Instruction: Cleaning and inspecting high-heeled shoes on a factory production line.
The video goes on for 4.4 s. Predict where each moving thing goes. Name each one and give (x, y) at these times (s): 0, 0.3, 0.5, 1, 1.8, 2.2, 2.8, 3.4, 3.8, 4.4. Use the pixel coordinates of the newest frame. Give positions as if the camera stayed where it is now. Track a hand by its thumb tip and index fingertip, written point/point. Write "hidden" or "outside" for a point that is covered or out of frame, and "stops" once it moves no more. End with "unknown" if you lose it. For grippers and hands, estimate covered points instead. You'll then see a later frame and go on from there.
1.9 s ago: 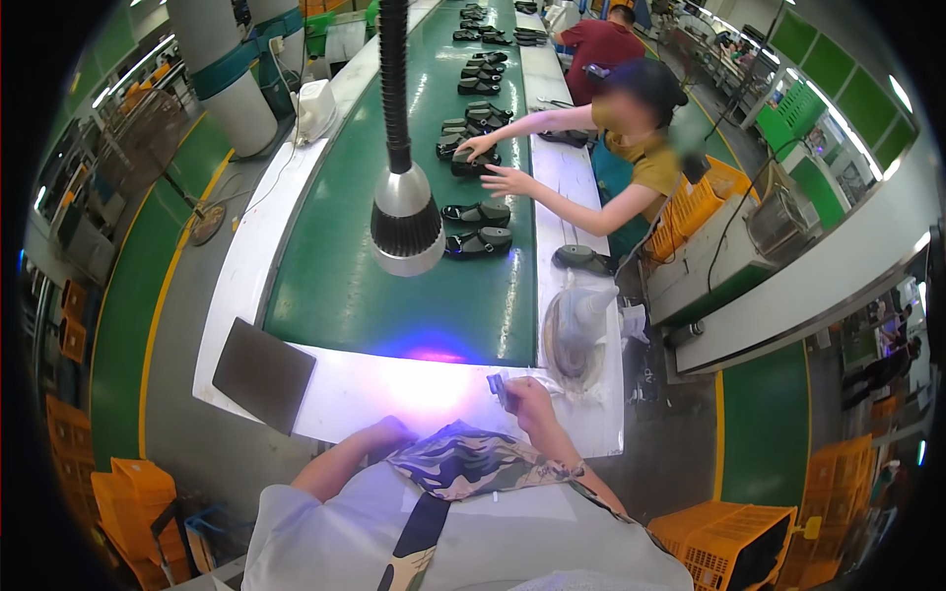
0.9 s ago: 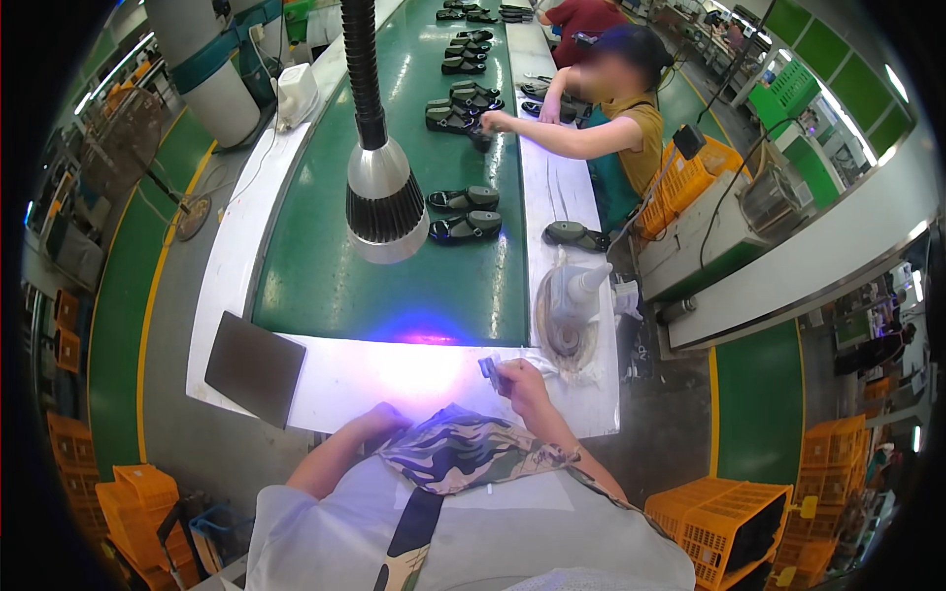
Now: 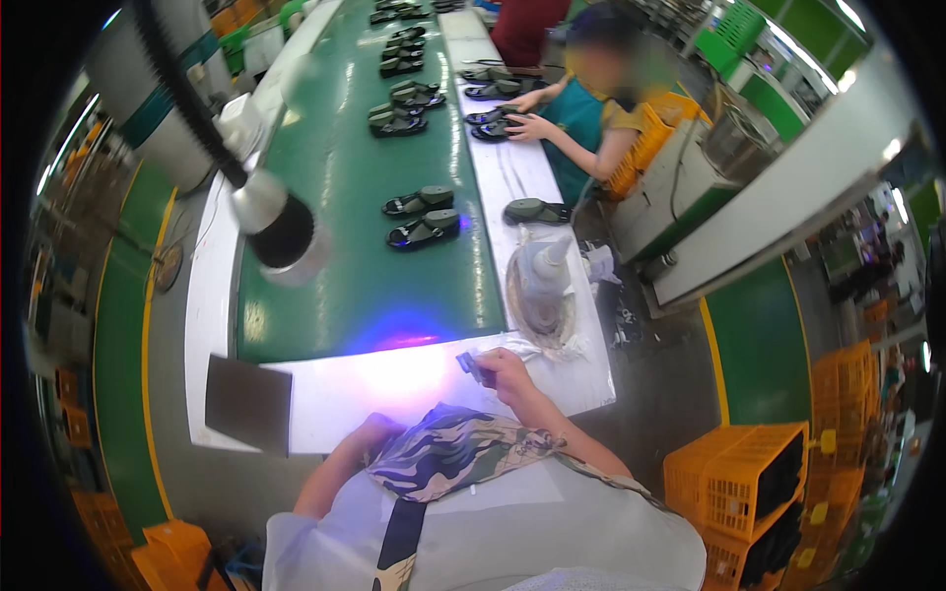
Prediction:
small wooden-handled brush with cloth: (473, 365) (479, 366) (498, 371) (535, 393) (522, 379) (497, 370) (515, 352) (559, 358) (552, 353) (499, 288)
black patent shoe on green last: (424, 230) (424, 230) (424, 230) (424, 230) (424, 230) (424, 230) (424, 230) (436, 238) (432, 264) (397, 364)
left hand: (403, 429)/(396, 437) (418, 412)/(407, 420) (455, 402)/(444, 405) (450, 400)/(445, 399) (433, 394)/(429, 399) (412, 395)/(407, 402) (411, 366)/(418, 369) (433, 233)/(433, 251) (435, 292)/(436, 281) (413, 336)/(402, 309)
right hand: (477, 357)/(482, 359) (483, 358)/(488, 359) (503, 361)/(509, 365) (541, 382)/(547, 389) (529, 371)/(533, 375) (503, 361)/(508, 363) (520, 343)/(522, 342) (564, 351)/(569, 351) (557, 344)/(562, 344) (501, 288)/(509, 279)

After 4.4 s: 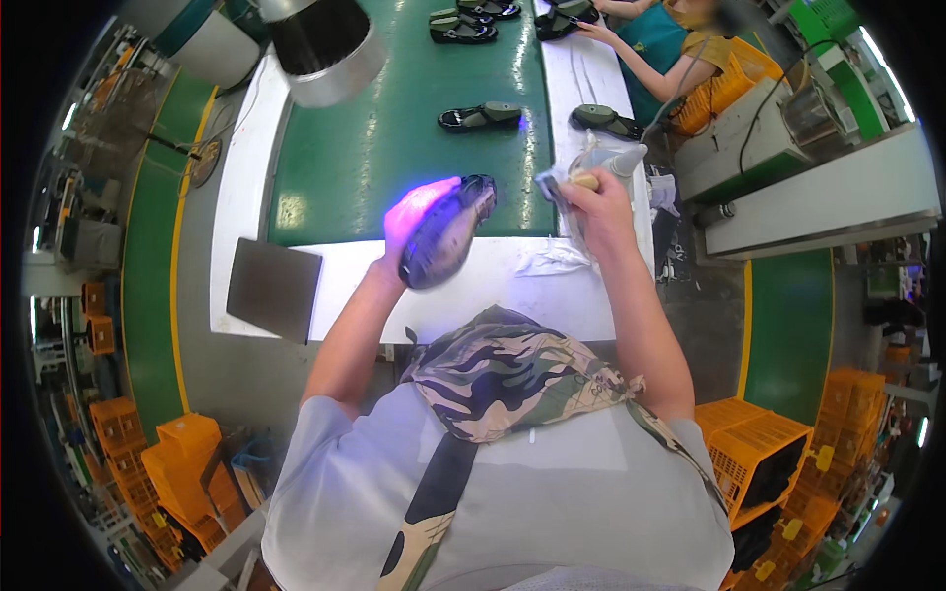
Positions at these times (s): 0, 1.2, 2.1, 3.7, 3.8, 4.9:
small wooden-handled brush with cloth: (565, 185) (539, 200) (517, 226) (439, 365) (437, 370) (500, 300)
black patent shoe on green last: (446, 230) (639, 293) (566, 296) (403, 478) (401, 481) outside
left hand: (461, 219)/(455, 187) (490, 259)/(486, 218) (509, 316)/(499, 283) (422, 429)/(388, 423) (422, 430)/(388, 425) outside
right hand: (566, 185)/(576, 178) (539, 207)/(547, 193) (522, 231)/(530, 216) (437, 370)/(434, 356) (434, 375)/(431, 361) (501, 288)/(499, 281)

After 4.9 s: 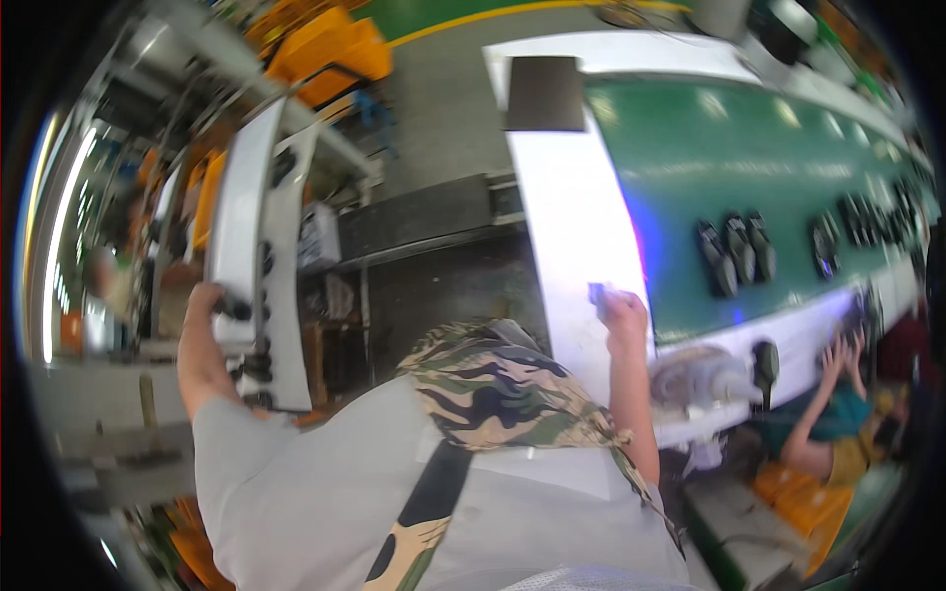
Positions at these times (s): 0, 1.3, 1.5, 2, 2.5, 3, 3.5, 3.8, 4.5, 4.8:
small wooden-handled brush with cloth: (600, 295) (605, 416) (624, 402) (706, 287) (697, 247) (685, 271) (683, 258) (651, 259) (593, 261) (585, 233)
black patent shoe on green last: (231, 306) hidden hidden hidden hidden hidden hidden (210, 299) stops
black patent shoe on green last: (715, 259) (719, 253) (725, 241) (659, 186) (630, 232) (638, 266) (614, 278) (591, 280) (547, 218) (516, 200)
left hand: (234, 294)/(232, 296) (728, 258)/(715, 263) (711, 244)/(719, 252) (642, 232)/(673, 196) (627, 238)/(653, 218) (622, 260)/(657, 241) (582, 296)/(628, 262) (581, 284)/(613, 263) (540, 212)/(558, 211) (507, 193)/(529, 185)
right hand: (613, 293)/(618, 291) (613, 426)/(612, 429) (632, 411)/(632, 416) (705, 288)/(712, 296) (692, 246)/(703, 257) (682, 270)/(696, 277) (677, 261)/(694, 265) (648, 263)/(666, 268) (591, 270)/(610, 264) (581, 235)/(595, 232)

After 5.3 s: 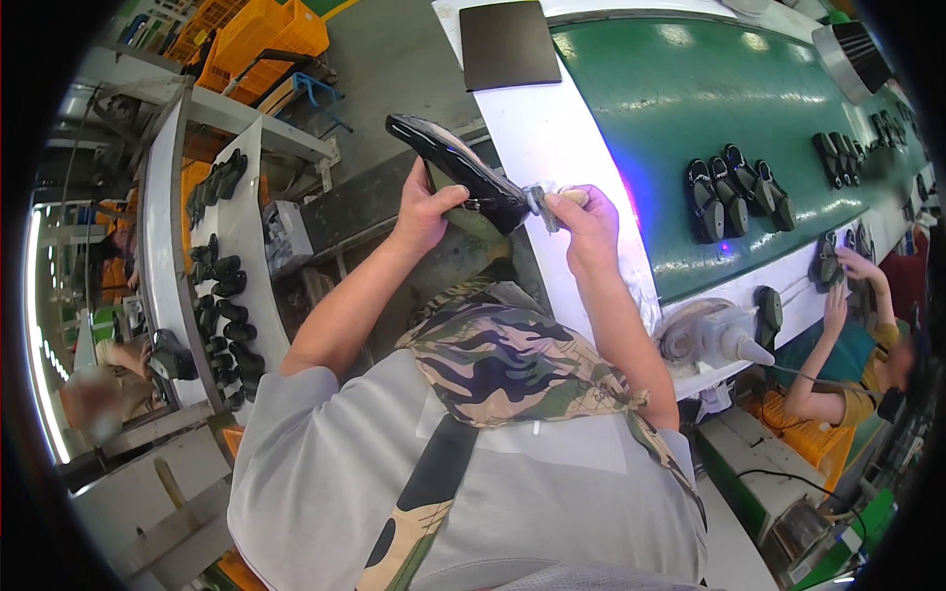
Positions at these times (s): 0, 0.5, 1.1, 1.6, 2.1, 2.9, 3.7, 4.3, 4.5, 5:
small wooden-handled brush with cloth: (553, 204) (538, 192) (597, 234) (639, 270) (666, 362) (679, 333) (744, 212) (743, 237) (751, 236) (728, 223)
black patent shoe on green last: (458, 176) (379, 171) (110, 307) hidden hidden hidden hidden hidden hidden hidden
black patent shoe on green last: (704, 199) (704, 199) (704, 199) (704, 199) (671, 198) (701, 175) (620, 188) (643, 203) (646, 207) (632, 212)
left hand: (465, 190)/(458, 154) (393, 189)/(366, 143) (127, 268)/(126, 266) (303, 102)/(294, 93) (693, 202)/(667, 204) (700, 168)/(728, 168) (671, 188)/(706, 171) (667, 215)/(705, 196) (642, 225)/(677, 208) (637, 246)/(671, 231)
right hand: (549, 198)/(563, 197) (543, 184)/(553, 180) (614, 233)/(622, 231) (648, 266)/(652, 271) (671, 364)/(672, 371) (686, 336)/(689, 341) (741, 211)/(753, 221) (740, 235)/(749, 243) (745, 233)/(755, 244) (727, 227)/(739, 238)

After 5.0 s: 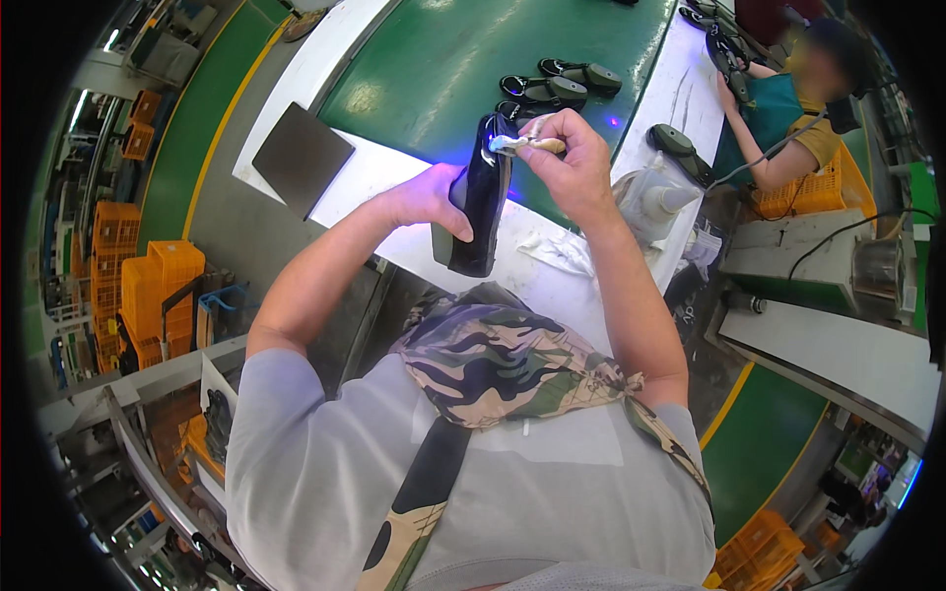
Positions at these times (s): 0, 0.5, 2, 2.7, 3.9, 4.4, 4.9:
small wooden-handled brush with cloth: (525, 145) (502, 192) (487, 205) (406, 239) (576, 262) (636, 330) (607, 315)
black patent shoe on green last: (477, 197) (464, 190) (388, 224) (81, 426) hidden hidden hidden
black patent shoe on green last: (520, 111) (520, 111) (520, 111) (520, 111) (520, 111) (528, 158) (532, 127)
left hand: (471, 240)/(498, 194) (456, 218)/(477, 188) (446, 241)/(418, 204) (73, 417)/(73, 413) (378, 217)/(363, 206) (540, 138)/(527, 159) (530, 143)/(539, 141)
right hand: (526, 149)/(545, 145) (503, 199)/(521, 191) (487, 202)/(496, 194) (408, 231)/(413, 223) (588, 253)/(593, 251) (650, 328)/(651, 332) (622, 312)/(626, 311)

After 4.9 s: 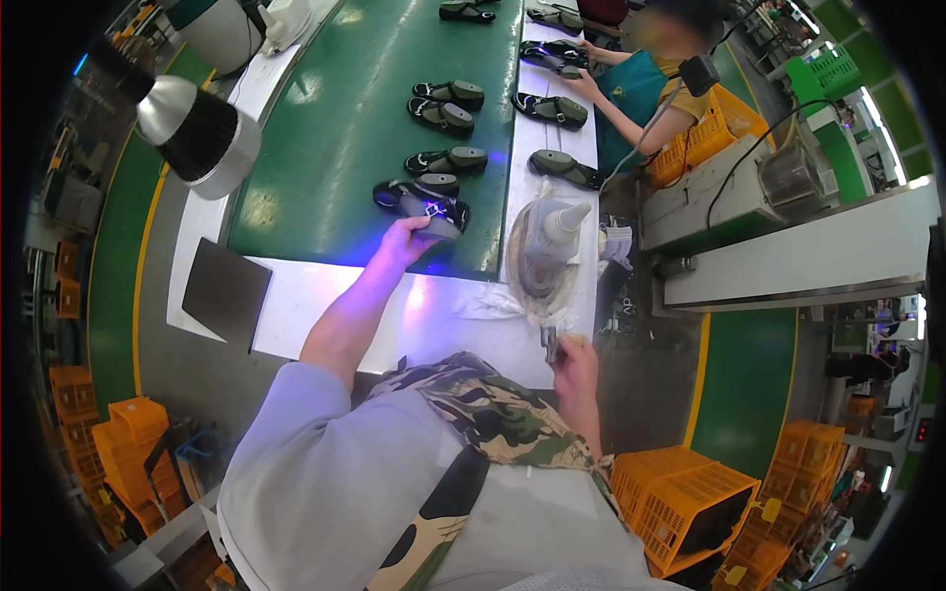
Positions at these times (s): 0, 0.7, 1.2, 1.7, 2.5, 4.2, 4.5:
small wooden-handled brush with cloth: (551, 344) (443, 218) (440, 225) (457, 234) (437, 287) (298, 408) (299, 416)
black patent shoe on green last: (423, 205) (375, 309) (390, 313) (419, 282) (406, 325) (272, 479) (255, 551)
left hand: (426, 217)/(433, 211) (384, 280)/(374, 250) (394, 279)/(388, 255) (413, 305)/(416, 262) (404, 337)/(417, 299) (307, 464)/(271, 456) (268, 532)/(254, 527)
right hand: (564, 336)/(567, 333) (440, 225)/(454, 214) (437, 230)/(452, 218) (453, 243)/(467, 231) (437, 292)/(454, 278) (294, 410)/(292, 398) (293, 415)/(290, 406)

